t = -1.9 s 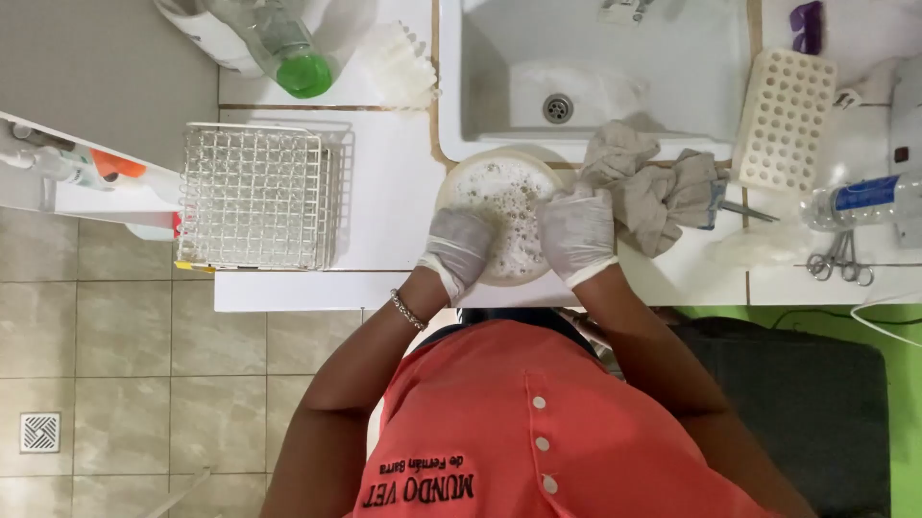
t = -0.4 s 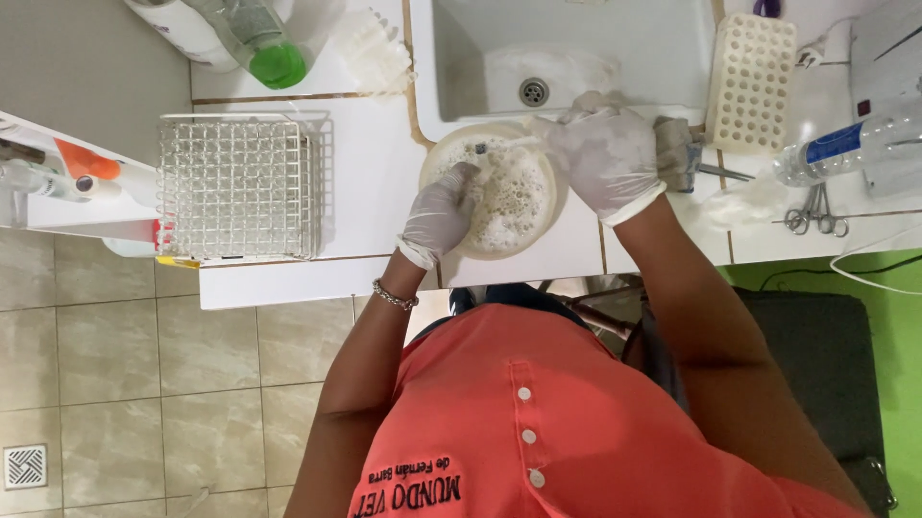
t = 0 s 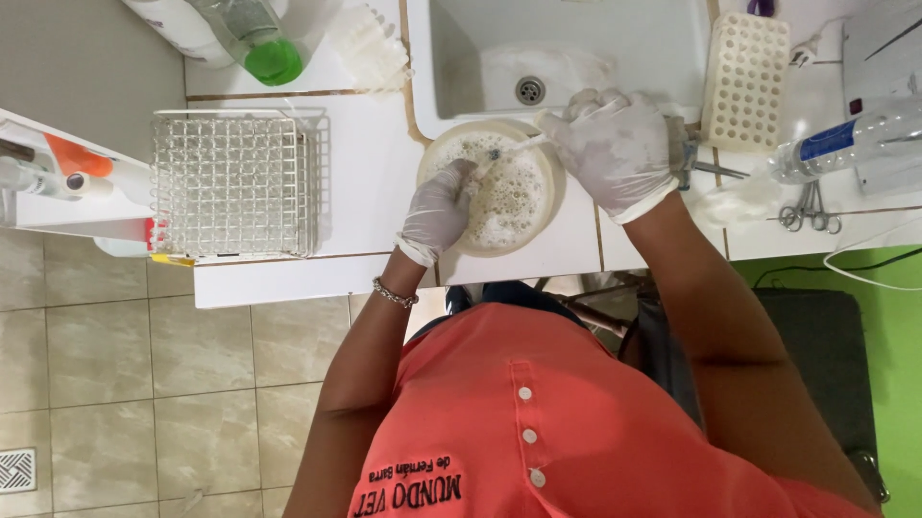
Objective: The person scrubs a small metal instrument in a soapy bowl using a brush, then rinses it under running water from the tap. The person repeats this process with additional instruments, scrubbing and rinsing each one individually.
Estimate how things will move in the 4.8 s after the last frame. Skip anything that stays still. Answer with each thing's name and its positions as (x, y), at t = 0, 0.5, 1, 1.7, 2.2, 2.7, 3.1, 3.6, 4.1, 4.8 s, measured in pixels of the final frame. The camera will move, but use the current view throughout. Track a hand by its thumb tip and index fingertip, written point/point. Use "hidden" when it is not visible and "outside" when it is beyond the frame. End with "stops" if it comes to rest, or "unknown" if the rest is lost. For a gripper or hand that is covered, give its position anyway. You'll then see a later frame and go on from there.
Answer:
small wire-handled tube brush: (527, 142) (503, 152) (497, 144) (517, 131) (511, 142) (503, 149) (498, 157) (509, 155) (513, 152) (516, 166)
left hand: (461, 193)/(476, 165) (460, 193)/(479, 169) (462, 194)/(480, 168) (462, 197)/(479, 167) (461, 195)/(483, 171) (460, 194)/(480, 170) (474, 191)/(484, 171) (467, 199)/(483, 173) (457, 204)/(476, 172) (457, 181)/(464, 178)
right hand: (548, 121)/(579, 136) (552, 104)/(572, 108) (549, 98)/(535, 99) (568, 95)/(541, 75) (552, 101)/(539, 83) (533, 121)/(526, 108) (501, 142)/(505, 135) (536, 123)/(526, 116) (552, 115)/(543, 102) (515, 181)/(537, 146)

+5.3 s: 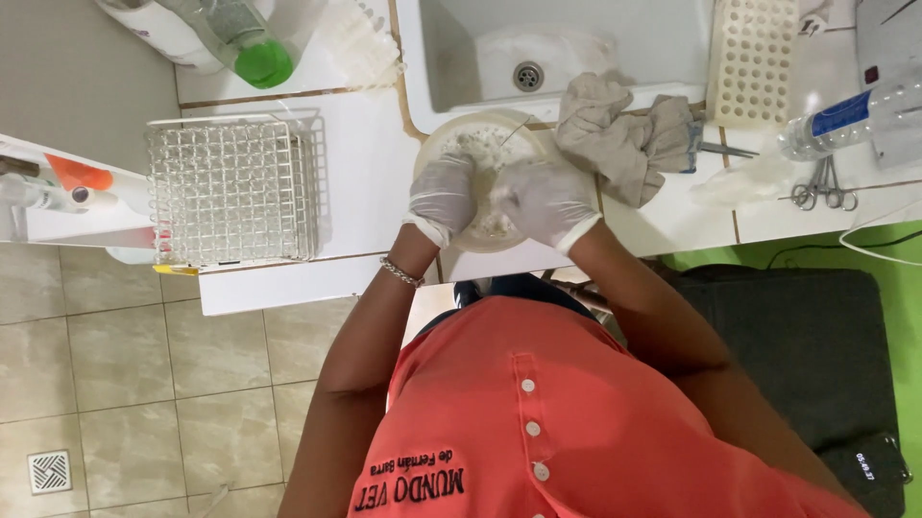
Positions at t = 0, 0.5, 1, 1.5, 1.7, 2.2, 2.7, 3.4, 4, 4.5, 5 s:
small clear test tube: hidden (483, 171) (500, 168) (501, 148) (492, 166) (518, 154) (444, 104) (335, 31) hidden hidden hidden
left hand: (463, 168)/(465, 164) (484, 184)/(491, 170) (493, 184)/(502, 178) (486, 190)/(488, 178) (467, 182)/(463, 130) (484, 206)/(481, 194) (481, 204)/(481, 211) (486, 218)/(513, 199) (479, 190)/(493, 169) (471, 181)/(475, 165) (479, 177)/(484, 161)
right hand: (498, 204)/(512, 196) (506, 158)/(514, 152) (502, 133)/(499, 135) (482, 163)/(490, 171) (489, 184)/(507, 184) (512, 161)/(518, 153) (536, 131)/(552, 137) (354, 12)/(346, 24) (426, 57)/(421, 50) (508, 153)/(499, 129) (481, 172)/(481, 160)

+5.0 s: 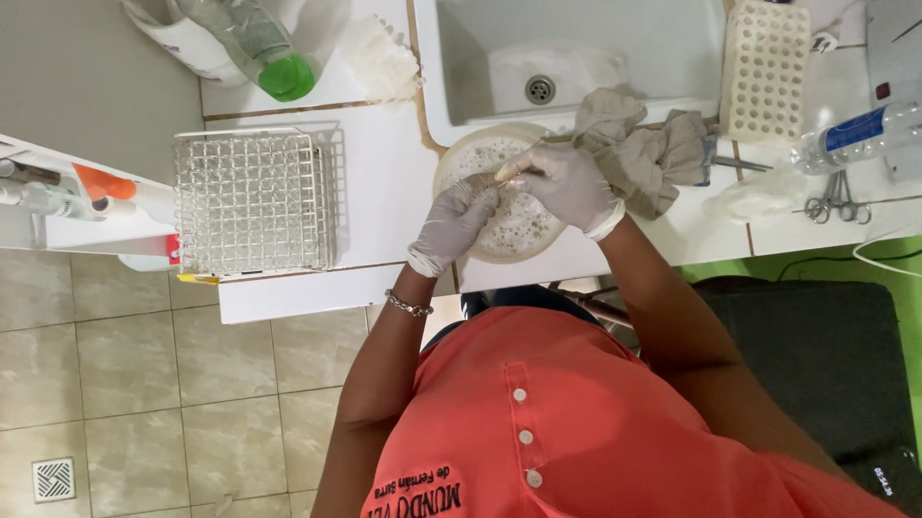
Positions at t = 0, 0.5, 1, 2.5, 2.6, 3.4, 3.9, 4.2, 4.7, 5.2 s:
left hand: (501, 188)/(506, 172) (500, 193)/(508, 187) (497, 210)/(503, 182) (492, 204)/(494, 177) (493, 204)/(495, 178) (500, 185)/(501, 174) (502, 195)/(502, 180) (483, 197)/(489, 184) (481, 196)/(483, 165) (497, 190)/(503, 168)
right hand: (502, 183)/(503, 171) (511, 184)/(510, 176) (513, 185)/(512, 177) (513, 181)/(514, 172) (511, 181)/(511, 172) (510, 191)/(510, 160) (506, 200)/(502, 187) (516, 184)/(510, 171) (514, 176)/(517, 172) (512, 158)/(513, 158)

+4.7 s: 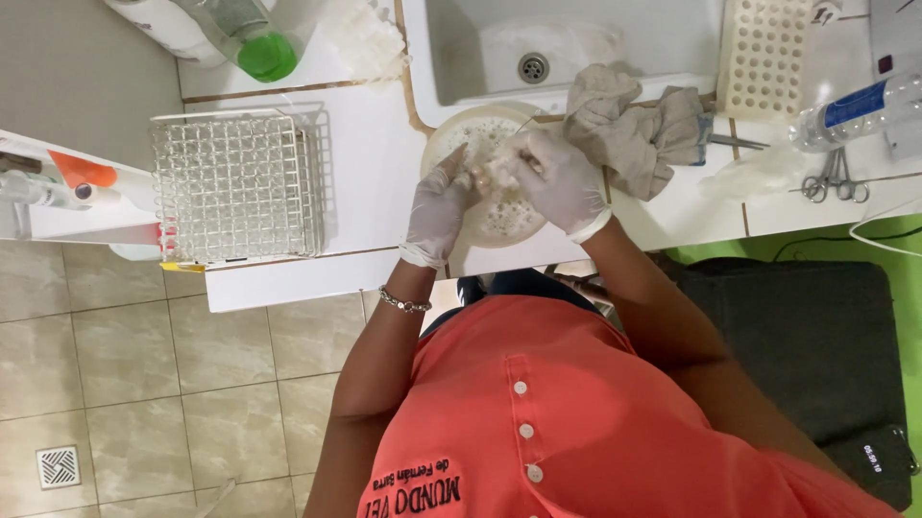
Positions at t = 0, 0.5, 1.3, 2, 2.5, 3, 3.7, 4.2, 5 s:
small wire-handled tube brush: (514, 132) (514, 132) (514, 132) (532, 113) (509, 129) (499, 143) (509, 128) (495, 141) (499, 140)
small clear test tube: (487, 167) (487, 155) (469, 152) (469, 157) (472, 168) (479, 170) (475, 172) (479, 167) (482, 163)
left hand: (471, 181)/(472, 149) (487, 175)/(493, 152) (467, 165)/(478, 150) (466, 172)/(470, 153) (471, 177)/(482, 155) stops
right hand: (505, 160)/(507, 155) (502, 141)/(503, 141) (538, 123)/(546, 97) (583, 47)/(581, 47) (534, 71)/(540, 62) (509, 98)/(504, 93) (548, 69)/(539, 74) (515, 105)/(505, 106) (515, 113)/(506, 120)

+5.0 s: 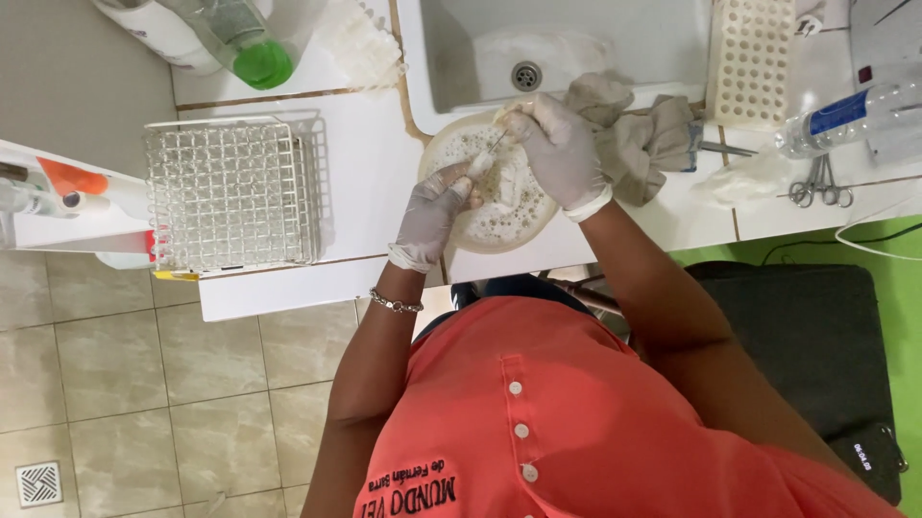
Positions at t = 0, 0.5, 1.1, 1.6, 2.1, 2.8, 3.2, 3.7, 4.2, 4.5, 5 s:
small clear test tube: (478, 165) (477, 169) (484, 165) (463, 177) (487, 161) (483, 160) (491, 157) (490, 159) (497, 179) (477, 157) (355, 11)
left hand: (471, 182)/(477, 162) (474, 178)/(483, 165) (477, 181)/(483, 168) (465, 191)/(470, 167) (486, 170)/(494, 152) (468, 184)/(475, 153) (474, 188)/(482, 154) (473, 188)/(478, 154) (498, 192)/(498, 169) (471, 180)/(463, 149) (433, 182)/(416, 147)
right hand: (513, 115)/(503, 123) (511, 115)/(508, 123) (532, 106)/(528, 122) (502, 140)/(507, 128) (503, 152)/(493, 139) (512, 153)/(508, 133) (503, 162)/(505, 140) (495, 160)/(504, 136) (496, 183)/(491, 176) (492, 160)/(481, 148) outside/(356, 3)

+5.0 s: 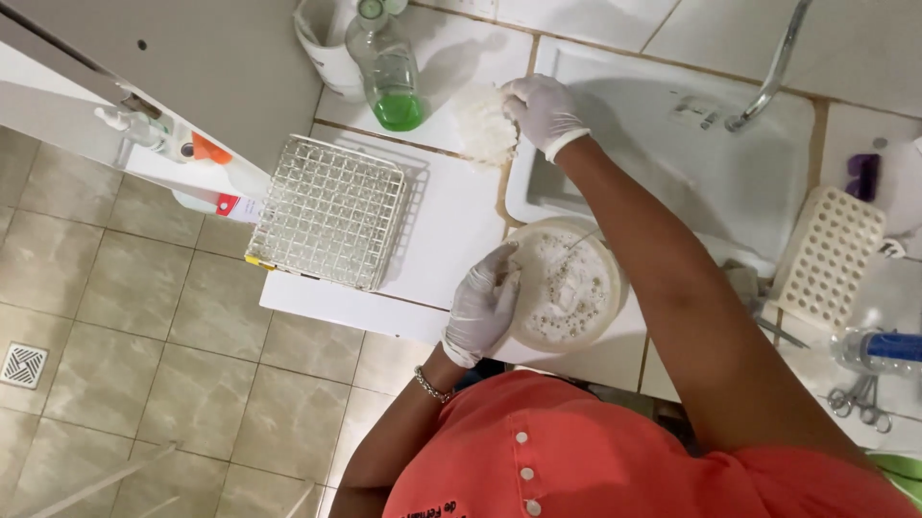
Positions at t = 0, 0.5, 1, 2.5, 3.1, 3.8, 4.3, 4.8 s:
small wire-handled tube brush: (573, 245) (573, 245) (573, 245) (644, 285) (622, 288) (633, 274) (612, 273) (638, 268)
small clear test tube: hidden hidden hidden (570, 270) (585, 281) (567, 271) stops
left hand: (514, 278)/(512, 245) (514, 277)/(515, 252) (554, 291)/(553, 290) (579, 275)/(570, 264) (597, 285)/(584, 270) (588, 285)/(573, 269) (583, 286)/(578, 269) (575, 275)/(576, 268)
right hand: (508, 98)/(501, 100) (522, 102)/(514, 86) (601, 246)/(599, 237) (694, 294)/(695, 290) (653, 290)/(651, 287) (680, 276)/(679, 272) (657, 274)/(658, 274) (690, 267)/(691, 264)

